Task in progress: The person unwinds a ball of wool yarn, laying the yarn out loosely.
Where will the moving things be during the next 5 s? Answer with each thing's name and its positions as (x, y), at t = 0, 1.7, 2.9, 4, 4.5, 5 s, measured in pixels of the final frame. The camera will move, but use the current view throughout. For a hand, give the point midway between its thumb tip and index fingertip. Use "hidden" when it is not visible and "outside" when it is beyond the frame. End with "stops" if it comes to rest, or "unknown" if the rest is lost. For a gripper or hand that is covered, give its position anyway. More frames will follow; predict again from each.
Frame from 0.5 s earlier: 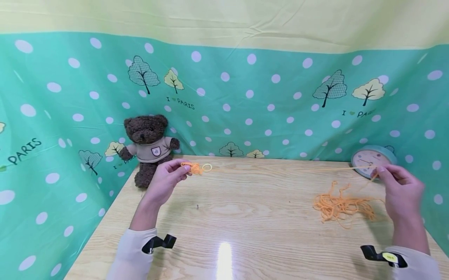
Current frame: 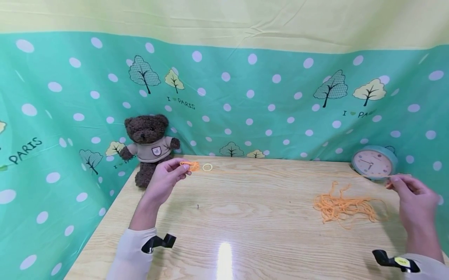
right hand: (394, 176) (390, 195) (321, 156) (233, 166) (212, 175) (221, 174)

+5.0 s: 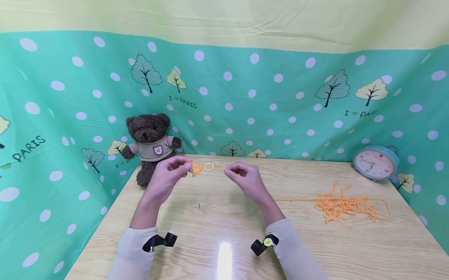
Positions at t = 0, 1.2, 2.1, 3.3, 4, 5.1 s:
right hand: (223, 173) (264, 166) (304, 159) (340, 160) (369, 159) (396, 166)

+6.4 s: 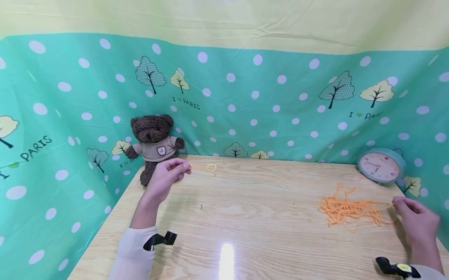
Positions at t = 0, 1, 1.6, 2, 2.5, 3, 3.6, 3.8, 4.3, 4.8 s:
orange wool yarn: (191, 168) (193, 173) (194, 174) (194, 174) (194, 174) (196, 174) (201, 176) (203, 175) (241, 169) (350, 208)
left hand: (185, 166) (188, 168) (189, 168) (190, 169) (190, 169) (191, 170) (193, 170) (193, 170) (197, 173) (200, 171)
right hand: (398, 197) (390, 194) (327, 158) (275, 153) (231, 162) (209, 170) (204, 175) (207, 174) (233, 162) (278, 162)

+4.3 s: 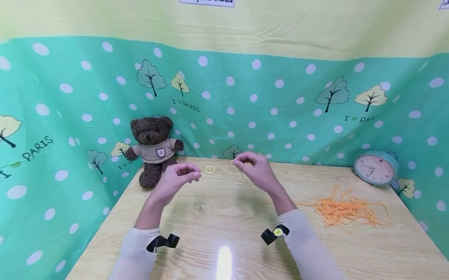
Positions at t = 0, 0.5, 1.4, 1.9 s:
orange wool yarn: (240, 170) (346, 208) (341, 210) hidden
right hand: (232, 163) (276, 163) (360, 173) unknown

